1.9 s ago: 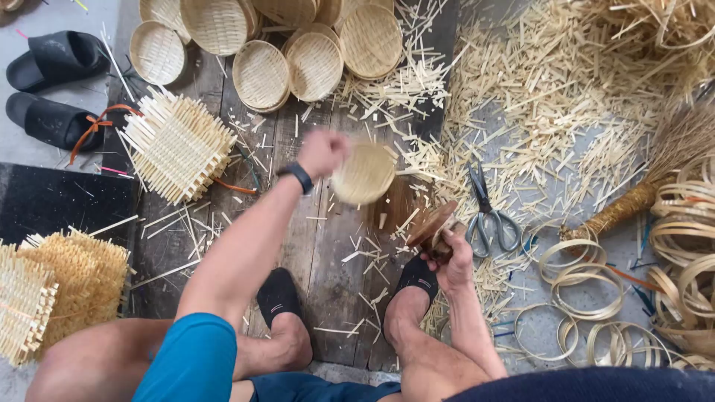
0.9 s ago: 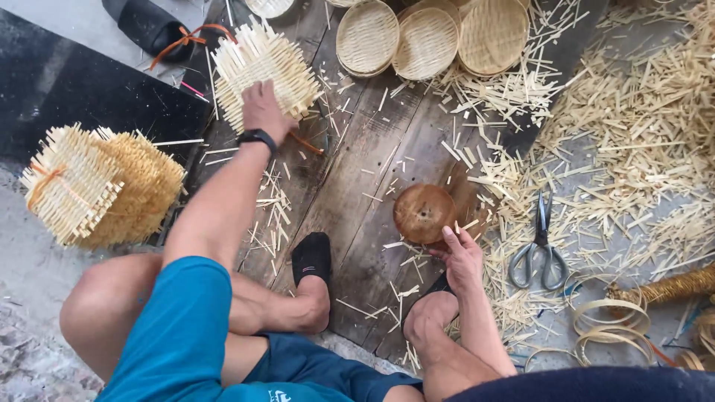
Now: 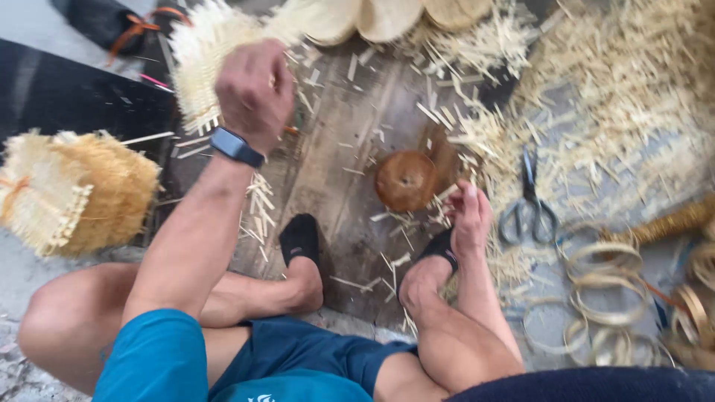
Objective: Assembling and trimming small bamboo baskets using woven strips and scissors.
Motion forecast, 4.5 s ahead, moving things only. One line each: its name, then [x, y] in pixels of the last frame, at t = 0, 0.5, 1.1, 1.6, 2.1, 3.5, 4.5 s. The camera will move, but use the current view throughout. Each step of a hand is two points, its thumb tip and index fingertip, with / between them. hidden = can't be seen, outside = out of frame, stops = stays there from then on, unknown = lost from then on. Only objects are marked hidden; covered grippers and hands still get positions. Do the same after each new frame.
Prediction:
woven bamboo basket mat: [274, 39] [422, 181] [419, 179] [417, 176] [417, 174] [428, 179] [428, 179]
bamboo rim ring: [604, 265] [604, 265] [604, 265] [604, 265] [604, 265] [616, 276] [527, 247]
left hand: [283, 63]/[284, 57] [398, 186]/[389, 156] [387, 181]/[365, 167] [402, 211]/[399, 208] [399, 209]/[394, 206] [429, 262]/[427, 259] [492, 205]/[499, 207]
right hand: [471, 190]/[460, 185] [434, 200]/[443, 193] [433, 198]/[445, 196] [431, 194]/[445, 195] [429, 193]/[445, 194] [573, 275]/[579, 276] [535, 218]/[545, 209]

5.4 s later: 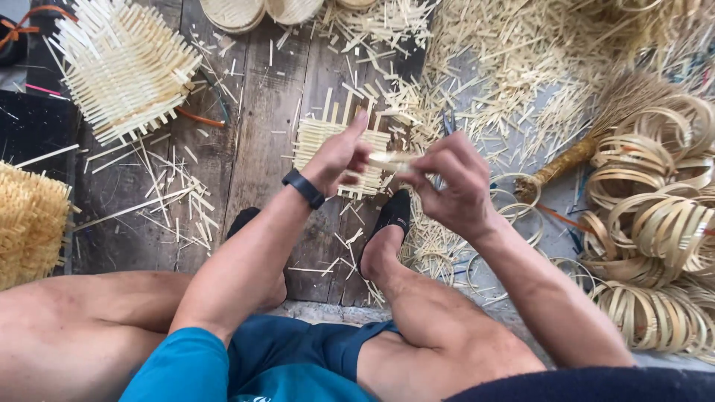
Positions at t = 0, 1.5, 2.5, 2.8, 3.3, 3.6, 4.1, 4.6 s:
woven bamboo basket mat: [338, 154] [338, 154] [347, 161] [355, 161] [354, 160] [347, 160] [343, 158] [347, 165]
bamboo rim ring: [391, 162] [342, 155] [344, 166] [351, 163] [352, 159] [345, 155] [341, 155] [346, 162]
left hand: [363, 108]/[378, 150] [319, 141]/[314, 137] [330, 141]/[325, 139] [356, 131]/[353, 130] [348, 138]/[350, 137] [346, 122]/[348, 123] [338, 121]/[340, 122] [327, 139]/[325, 139]
right hand: [402, 174]/[419, 169] [378, 153]/[384, 149] [375, 163]/[381, 160] [338, 193]/[334, 207] [374, 141]/[383, 126] [365, 134]/[359, 127] [367, 139]/[371, 135] [342, 123]/[353, 129]

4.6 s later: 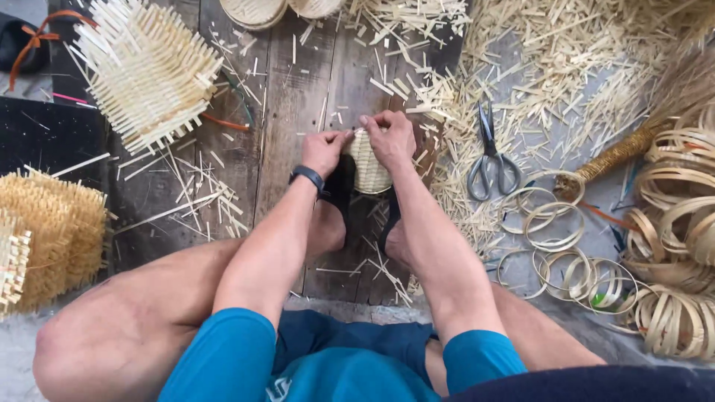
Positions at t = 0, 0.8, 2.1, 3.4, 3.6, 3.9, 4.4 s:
round wooden mold with handle: hidden [379, 146] [385, 148] [387, 158] [383, 152] [379, 152] [378, 149]
woven bamboo basket mat: [370, 162] [388, 146] [397, 150] [392, 163] [388, 157] [385, 157] [383, 154]
bamboo rim ring: [370, 162] [379, 147] [386, 148] [386, 158] [383, 153] [379, 153] [376, 149]
metal scissors: [490, 157] [478, 154] [442, 176] [429, 161] stops
left hand: [348, 135]/[346, 135] [389, 170]/[387, 145] [396, 176]/[380, 131] [382, 175]/[396, 140] [386, 174]/[397, 140] [389, 177]/[401, 148] [389, 174]/[382, 130]
right hand: [362, 119]/[374, 124] [470, 186]/[490, 170] [436, 193]/[457, 187] [425, 176]/[449, 165] [440, 183]/[450, 179] [434, 175]/[445, 174] [434, 179]/[444, 176]

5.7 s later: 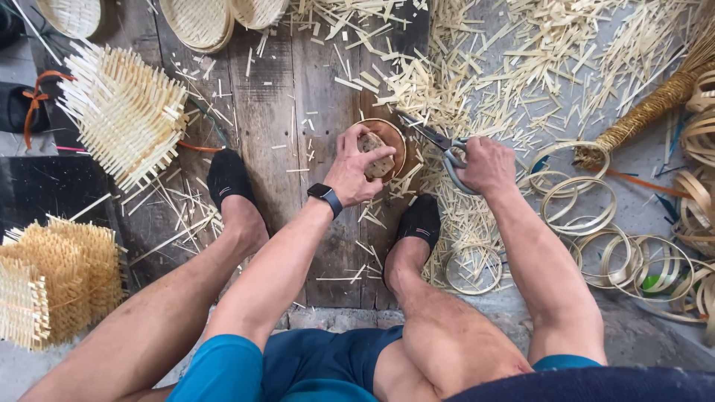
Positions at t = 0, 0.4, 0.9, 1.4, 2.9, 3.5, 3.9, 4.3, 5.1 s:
round wooden mold with handle: [377, 151] [380, 153] [386, 170] [385, 175] [413, 175] [399, 160] [362, 165] [361, 156] hidden
woven bamboo basket mat: [381, 154] [384, 156] [389, 171] [386, 177] [359, 169] hidden hidden hidden hidden
bamboo rim ring: [377, 151] [380, 153] [386, 169] [385, 175] [359, 169] hidden hidden hidden hidden
metal scissors: [445, 146] [452, 146] [483, 128] stops
woven bamboo basket mat: [125, 114] [125, 114] [125, 114] [125, 114] [125, 114] [125, 114] [125, 114] [77, 101] [361, 152]
left hand: [375, 180]/[394, 153] [375, 182]/[391, 143] [384, 136]/[383, 132] [379, 142]/[377, 139] [339, 136]/[343, 139] [368, 118]/[365, 146] [276, 131]/[264, 106] [106, 134]/[106, 126] [335, 159]/[302, 129]
right hand: [447, 160]/[470, 152] [468, 157]/[479, 156] [413, 166]/[418, 157] [410, 164]/[413, 166] [415, 179]/[417, 172] [417, 174]/[408, 162] [389, 168]/[381, 164] [395, 166]/[390, 160] [391, 163]/[395, 153]

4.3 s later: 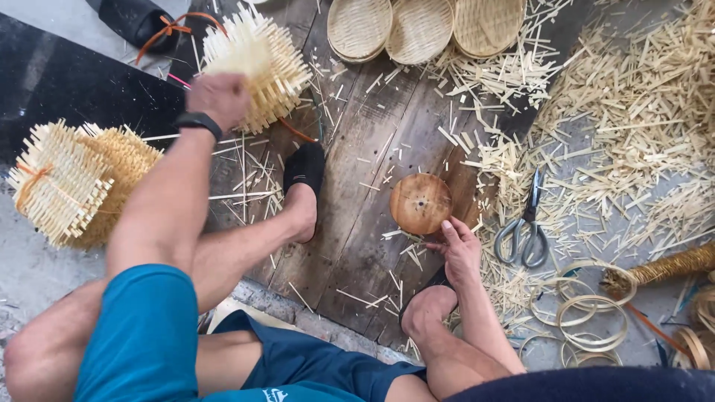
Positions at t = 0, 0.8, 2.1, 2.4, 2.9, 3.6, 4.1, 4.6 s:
woven bamboo basket mat: [242, 58] [432, 198] stops
bamboo rim ring: [593, 324] [593, 324] [616, 322] [576, 294] [582, 328] [560, 326] [498, 299] [477, 295]
left hand: [244, 90]/[246, 85] [407, 194]/[395, 159] [407, 166]/[399, 146] [528, 293]/[532, 289] [538, 346]/[541, 340] [533, 311]/[538, 309] [492, 228]/[493, 248] [506, 221]/[492, 260]
right hand: [447, 224]/[443, 217] [446, 219]/[450, 213] [578, 320]/[586, 318] [533, 310]/[539, 311] [578, 342]/[569, 346] [551, 321]/[562, 318] [513, 268]/[518, 260] [488, 253]/[497, 257]

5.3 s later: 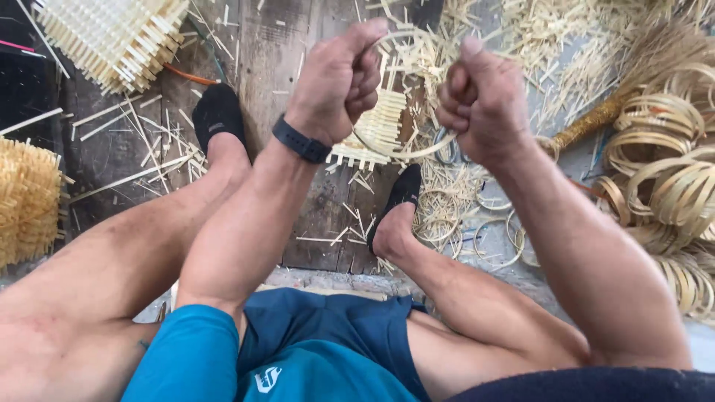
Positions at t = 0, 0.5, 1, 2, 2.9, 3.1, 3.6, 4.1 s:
woven bamboo basket mat: [371, 125] [371, 125] [371, 125] [371, 125] [359, 135] [357, 141] [357, 143] [368, 129]
bamboo rim ring: [407, 95] [360, 119] [356, 130] [358, 140] [359, 137] [359, 144] [356, 147] [352, 124]
left hand: [379, 26]/[362, 64] [327, 90]/[326, 93] [325, 116]/[323, 108] [331, 116]/[323, 114] [363, 100]/[361, 87] [361, 101]/[366, 105] [357, 100]/[353, 108] [347, 153]/[360, 149]
right hand: [465, 50]/[459, 94] [394, 125]/[398, 118] [391, 130]/[396, 125] [392, 135]/[395, 134] [340, 164]/[339, 178] [381, 137]/[387, 143] [401, 116]/[402, 124] [454, 161]/[461, 156]

